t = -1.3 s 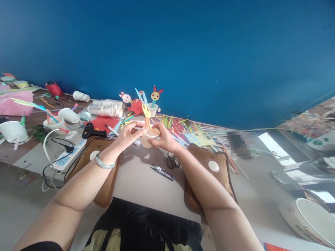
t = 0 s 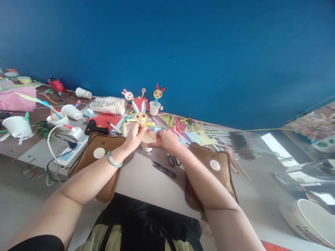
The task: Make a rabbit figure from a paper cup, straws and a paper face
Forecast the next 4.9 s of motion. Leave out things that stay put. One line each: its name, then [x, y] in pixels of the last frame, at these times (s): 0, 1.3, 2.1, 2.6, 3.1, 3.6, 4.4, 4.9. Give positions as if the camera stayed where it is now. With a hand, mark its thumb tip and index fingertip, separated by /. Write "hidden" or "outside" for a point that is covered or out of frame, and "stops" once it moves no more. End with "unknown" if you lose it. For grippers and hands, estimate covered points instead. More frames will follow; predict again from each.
paper cup rabbit with yellow face and blue ears: [146, 135] [148, 137] [151, 128] [151, 129] [152, 132] [153, 132] [153, 129] [156, 128]
left hand: [147, 126]/[144, 129] [150, 129]/[147, 131] [153, 139]/[149, 126] [153, 139]/[149, 127] [155, 143]/[152, 130] [155, 143]/[152, 130] [153, 141]/[150, 130] [154, 138]/[149, 128]
right hand: [148, 145]/[157, 141] [155, 141]/[159, 146] [157, 135]/[159, 141] [157, 138]/[153, 128] [153, 134]/[152, 134] [154, 133]/[152, 135] [152, 143]/[149, 129] [154, 140]/[151, 128]

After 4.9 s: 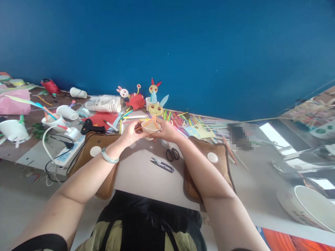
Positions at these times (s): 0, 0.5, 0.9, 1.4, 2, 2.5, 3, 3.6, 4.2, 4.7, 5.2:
paper cup rabbit with yellow face and blue ears: [152, 124] [154, 123] [154, 122] [152, 123] [147, 124] [147, 123] [148, 123] [150, 130] [145, 133] stops
left hand: [150, 134]/[146, 124] [147, 125]/[144, 126] [146, 125]/[146, 125] [149, 132]/[149, 125] [149, 130]/[146, 124] [148, 128]/[147, 123] [149, 131]/[148, 123] [150, 132]/[147, 125] [146, 126]/[143, 128] stops
right hand: [151, 136]/[147, 124] [154, 134]/[149, 123] [154, 132]/[151, 121] [153, 137]/[153, 121] [154, 130]/[157, 129] [155, 127]/[158, 129] [155, 131]/[156, 126] [150, 127]/[151, 129] [143, 131]/[146, 133] stops

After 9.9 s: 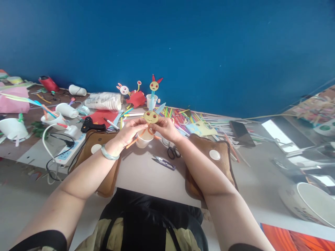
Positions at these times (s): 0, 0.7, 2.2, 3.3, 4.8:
paper cup rabbit with yellow face and blue ears: [146, 132] [146, 132] [146, 122] [153, 114] [154, 124]
left hand: [149, 125]/[150, 123] [149, 124]/[150, 123] [147, 127]/[147, 119] [144, 119]/[141, 116] [149, 124]/[155, 128]
right hand: [148, 125]/[150, 127] [149, 124]/[150, 126] [146, 135]/[145, 119] [149, 127]/[153, 112] [153, 123]/[150, 122]

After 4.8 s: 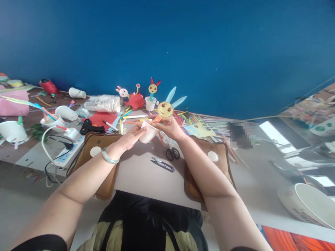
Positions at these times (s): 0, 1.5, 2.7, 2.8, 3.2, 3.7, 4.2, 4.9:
paper cup rabbit with yellow face and blue ears: [152, 126] [152, 128] [144, 118] [144, 118] [144, 117] [142, 116] [147, 117] [144, 116]
left hand: [148, 126]/[154, 130] [149, 129]/[155, 132] [141, 117]/[147, 119] [141, 117]/[147, 120] [140, 117]/[146, 118] [140, 117]/[145, 117] [144, 120]/[149, 118] [141, 117]/[146, 116]
right hand: [152, 125]/[149, 124] [150, 126]/[146, 125] [153, 123]/[154, 123] [153, 123]/[155, 123] [154, 124]/[155, 121] [154, 121]/[154, 123] [154, 120]/[159, 122] [155, 114]/[154, 118]

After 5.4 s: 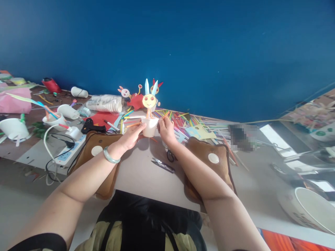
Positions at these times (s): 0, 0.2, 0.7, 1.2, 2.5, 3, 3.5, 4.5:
left hand: [147, 122]/[152, 123] [147, 123]/[152, 123] [146, 121]/[151, 120] [147, 124]/[151, 120] [143, 120]/[144, 121] [143, 120]/[143, 124] [144, 121]/[142, 119] [155, 135]/[153, 125]
right hand: [159, 116]/[161, 124] [158, 117]/[161, 124] [157, 117]/[158, 121] [147, 124]/[153, 118] [152, 121]/[159, 114] [149, 126]/[158, 115] [147, 128]/[156, 116] [146, 128]/[156, 115]

